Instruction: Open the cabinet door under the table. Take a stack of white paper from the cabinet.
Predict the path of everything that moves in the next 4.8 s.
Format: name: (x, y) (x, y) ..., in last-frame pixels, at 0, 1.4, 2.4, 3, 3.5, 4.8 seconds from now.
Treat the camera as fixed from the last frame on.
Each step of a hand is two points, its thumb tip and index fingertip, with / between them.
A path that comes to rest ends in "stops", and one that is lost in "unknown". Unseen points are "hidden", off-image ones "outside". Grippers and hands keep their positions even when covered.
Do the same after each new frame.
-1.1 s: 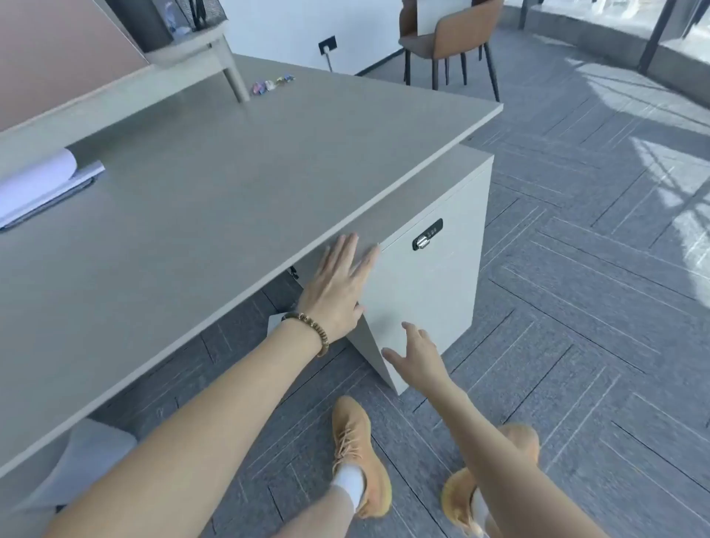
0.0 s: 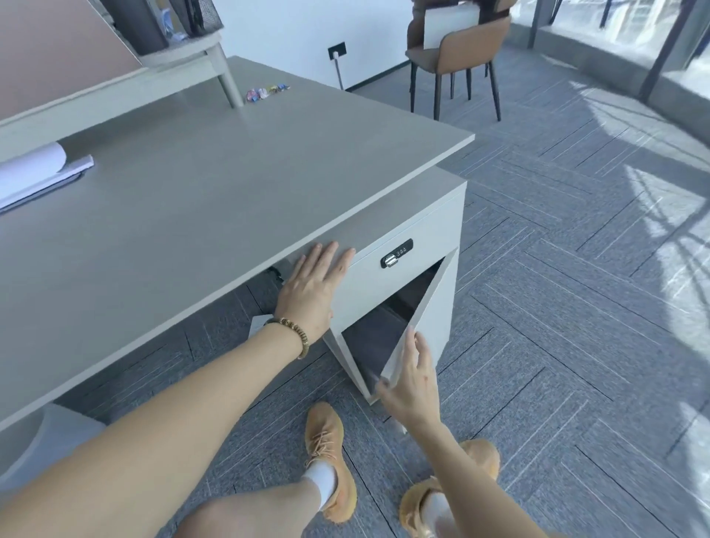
light gray cabinet door: (426, 327) (517, 322) (556, 320) stops
stack of white paper: hidden (387, 336) (387, 336) (383, 337) (394, 357) (476, 405)
left hand: (326, 307)/(347, 245) (363, 314)/(343, 257) (389, 368)/(373, 357) (401, 377)/(380, 365) (399, 386)/(389, 398) (437, 463)/(435, 443)
right hand: (381, 381)/(412, 329) (491, 328)/(533, 294) (413, 349)/(420, 339) (417, 350)/(421, 342) (428, 364)/(432, 367) (605, 491)/(568, 445)

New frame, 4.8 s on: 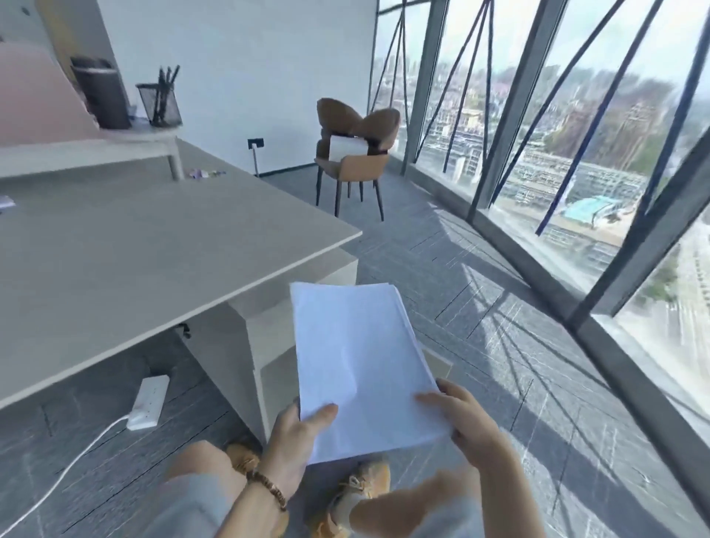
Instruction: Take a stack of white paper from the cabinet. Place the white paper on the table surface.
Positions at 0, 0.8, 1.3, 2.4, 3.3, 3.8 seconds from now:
stack of white paper: (361, 369) (171, 259) (126, 197) (133, 189) (216, 204) (220, 199)
left hand: (339, 414)/(338, 403) (115, 272)/(128, 264) (85, 226)/(78, 209) (119, 225)/(114, 219) (198, 206)/(182, 214) (204, 202)/(178, 211)
right hand: (418, 405)/(406, 395) (221, 236)/(222, 231) (176, 188)/(166, 174) (170, 191)/(174, 181) (233, 193)/(249, 201) (239, 192)/(254, 187)

